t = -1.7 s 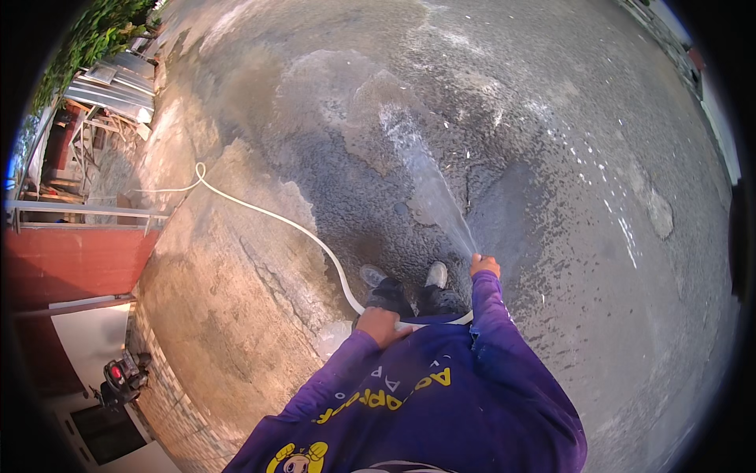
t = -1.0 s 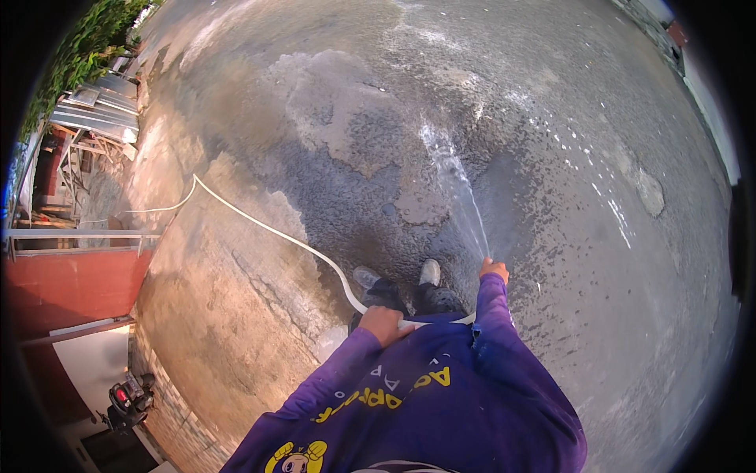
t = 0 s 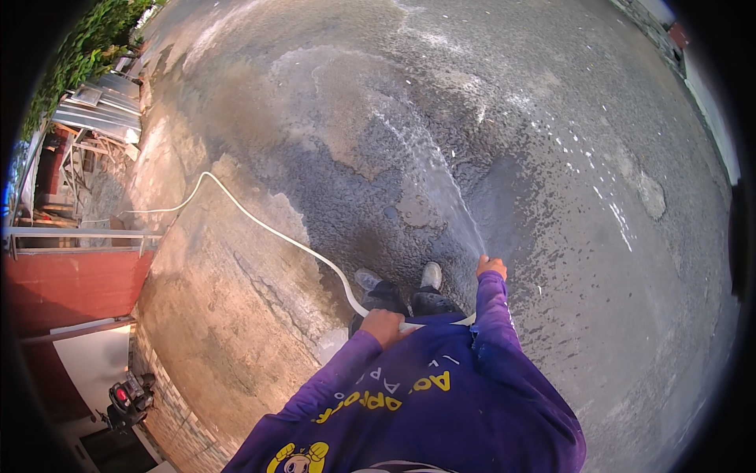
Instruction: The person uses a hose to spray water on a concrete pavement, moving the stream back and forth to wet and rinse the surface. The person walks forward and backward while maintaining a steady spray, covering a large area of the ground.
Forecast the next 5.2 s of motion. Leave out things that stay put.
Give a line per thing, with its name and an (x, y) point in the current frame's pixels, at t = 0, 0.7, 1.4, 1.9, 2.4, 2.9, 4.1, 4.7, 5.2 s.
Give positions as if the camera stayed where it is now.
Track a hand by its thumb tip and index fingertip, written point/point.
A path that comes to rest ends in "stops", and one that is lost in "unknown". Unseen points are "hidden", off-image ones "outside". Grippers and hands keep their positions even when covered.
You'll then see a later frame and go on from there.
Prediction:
long white garden hose: (307, 250) (312, 251) (312, 249) (264, 236) (287, 244) (296, 244) (292, 244) (288, 237) (285, 240)
left hand: (415, 329)/(397, 327) (415, 329)/(398, 325) (416, 329)/(398, 327) (413, 318)/(393, 316) (416, 316)/(395, 320) (421, 316)/(398, 321) (418, 321)/(394, 323) (414, 310)/(392, 316) (412, 307)/(391, 311)
right hand: (483, 255)/(489, 262) (490, 262)/(498, 273) (476, 260)/(486, 267) (465, 232)/(472, 240) (464, 232)/(470, 234) (465, 239)/(475, 243) (457, 238)/(464, 244) (450, 221)/(454, 226) (465, 221)/(468, 228)

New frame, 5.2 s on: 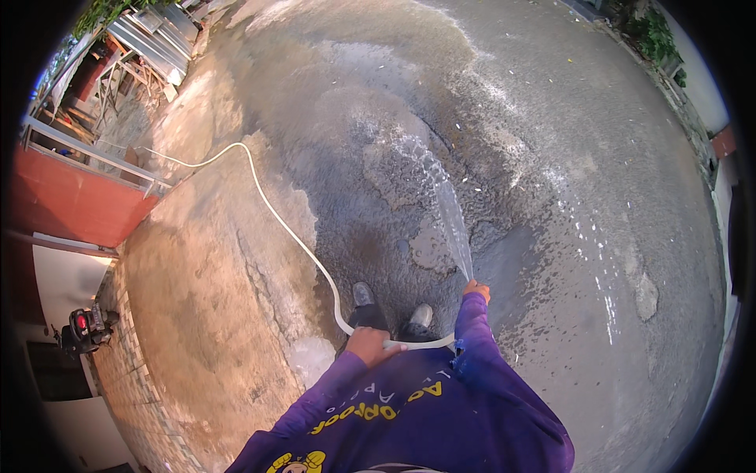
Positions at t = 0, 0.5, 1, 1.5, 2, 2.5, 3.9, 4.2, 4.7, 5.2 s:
long white garden hose: (301, 244) (289, 230) (276, 209) (272, 196) (267, 169) (272, 172) (269, 160) (267, 157) (268, 154) (273, 153)
left hand: (406, 348)/(384, 344) (407, 326)/(389, 322) (392, 282)/(379, 278) (383, 252)/(372, 253) (387, 212)/(377, 212) (390, 211)/(382, 210) (393, 213)/(386, 210) (392, 215)/(386, 212) (389, 215)/(385, 210) (401, 216)/(395, 214)
right hand: (472, 279)/(472, 286) (479, 271)/(480, 277) (472, 245)/(476, 253) (461, 230)/(468, 242) (456, 203)/(466, 215) (456, 204)/(466, 216) (479, 199)/(484, 212) (477, 193)/(481, 202) (485, 195)/(489, 208) (509, 217)/(512, 230)

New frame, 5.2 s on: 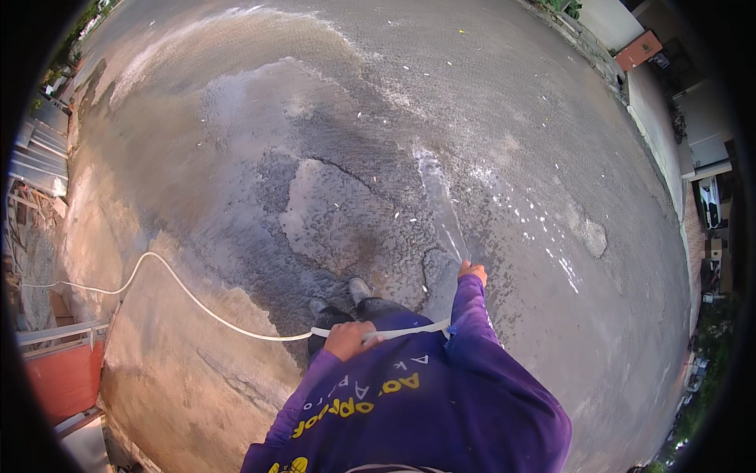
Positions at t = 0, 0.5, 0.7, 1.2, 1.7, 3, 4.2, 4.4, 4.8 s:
long white garden hose: (207, 311) (195, 307) (189, 302) (191, 294) (245, 264) (307, 186) (344, 156) (346, 159) (335, 165)
left hand: (381, 339)/(371, 333) (377, 325)/(363, 319) (375, 317)/(363, 309) (394, 305)/(380, 296) (469, 269)/(450, 267) (489, 167)/(472, 174) (515, 178)/(501, 183) stops
right hand: (465, 261)/(470, 269) (480, 259)/(482, 267) (484, 257)/(491, 265) (489, 243)/(494, 249) (507, 210)/(509, 214) (478, 136)/(486, 142) (461, 139)/(463, 147) stops

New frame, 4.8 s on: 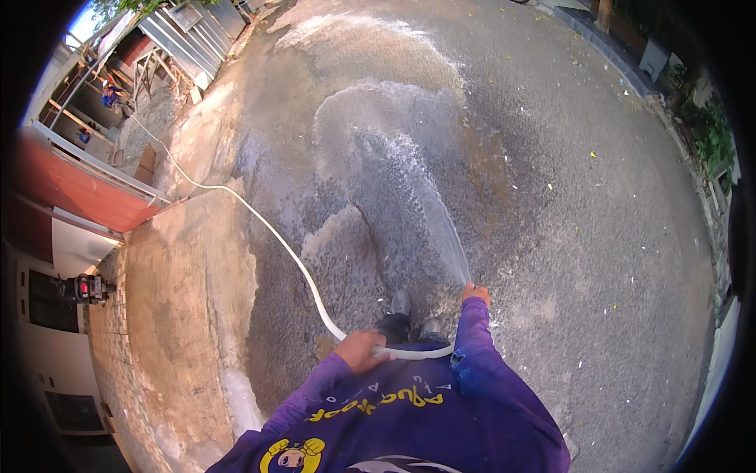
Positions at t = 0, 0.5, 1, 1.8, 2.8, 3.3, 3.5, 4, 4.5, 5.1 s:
long white garden hose: (282, 241) (282, 239) (291, 244) (309, 241) (312, 242) (308, 242) (304, 244) (291, 235) (292, 215) (314, 205)
left hand: (393, 357)/(380, 350) (394, 354)/(380, 347) (407, 359)/(396, 348) (445, 365)/(433, 355) (426, 360)/(413, 352) (411, 361)/(400, 353) (406, 360)/(394, 353) (411, 349)/(398, 343) (424, 321)/(412, 314) (475, 292)/(462, 286)
right hand: (469, 282)/(472, 288) (476, 282)/(481, 289) (497, 313)/(499, 326) (519, 338)/(525, 348) (487, 323)/(498, 332) (473, 306)/(480, 313) (471, 295)/(476, 301) (484, 281)/(487, 290) (497, 279)/(503, 288) (546, 273)/(552, 286)

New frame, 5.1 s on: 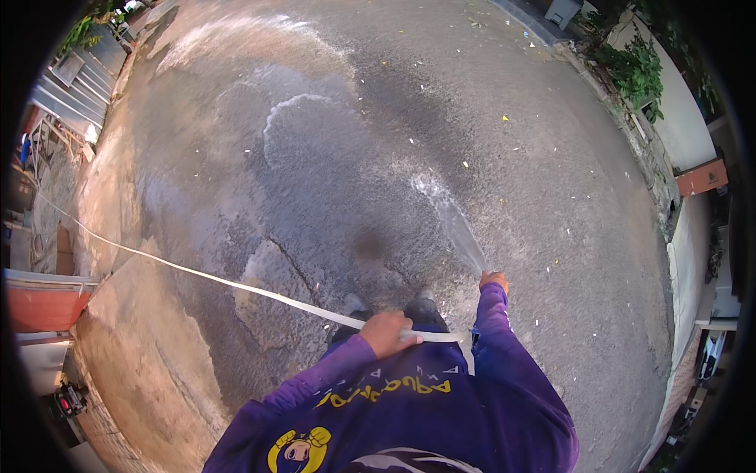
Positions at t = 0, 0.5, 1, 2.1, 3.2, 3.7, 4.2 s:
long white garden hose: (230, 283) (259, 267) (273, 251) (260, 261) (264, 269) (260, 267) (258, 267)
left hand: (419, 339)/(404, 333) (456, 308)/(441, 304) (449, 300)/(432, 297) (440, 311)/(422, 308) (434, 316)/(414, 315) (435, 318)/(418, 314) (428, 320)/(412, 317)
right hand: (482, 270)/(491, 278) (501, 259)/(509, 266) (492, 233)/(495, 239) (485, 248)/(491, 256) (471, 232)/(473, 235) (471, 243)/(477, 247) (462, 234)/(465, 236)

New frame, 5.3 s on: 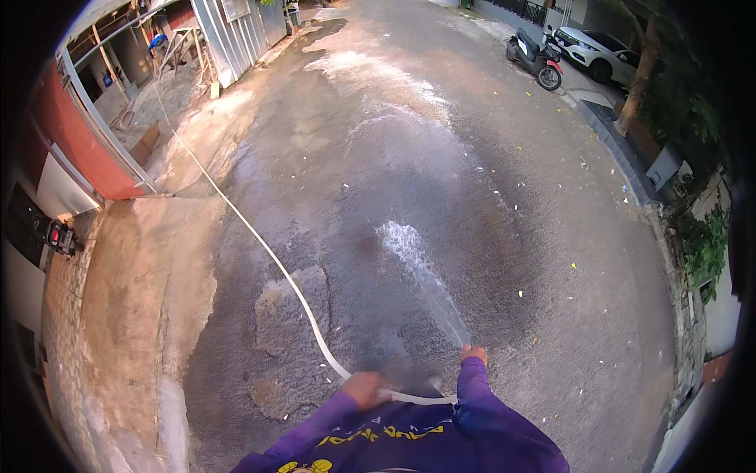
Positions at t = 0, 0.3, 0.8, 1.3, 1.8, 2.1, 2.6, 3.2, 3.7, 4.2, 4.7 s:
long white garden hose: (283, 271) (272, 272) (256, 267) (247, 269) (243, 276) (241, 281) (226, 276) (213, 282) (188, 285) (162, 284) (138, 296)
left hand: (392, 398)/(383, 387) (362, 392)/(350, 384) (327, 389)/(315, 384) (296, 392)/(286, 389) (278, 394)/(269, 391) (256, 388)/(248, 386) (227, 376)/(223, 374) (177, 358)/(176, 358) (148, 363)/(145, 360) (127, 368)/(119, 371) (139, 405)/(133, 407)
right hand: (465, 345)/(471, 351) (449, 339)/(454, 344) (418, 322)/(430, 329) (373, 313)/(385, 320) (357, 320)/(368, 326) (340, 319)/(353, 327) (316, 309)/(326, 316) (271, 320)/(285, 329) (247, 313)/(257, 322) (229, 320)/(239, 328) (221, 336)/(231, 342)

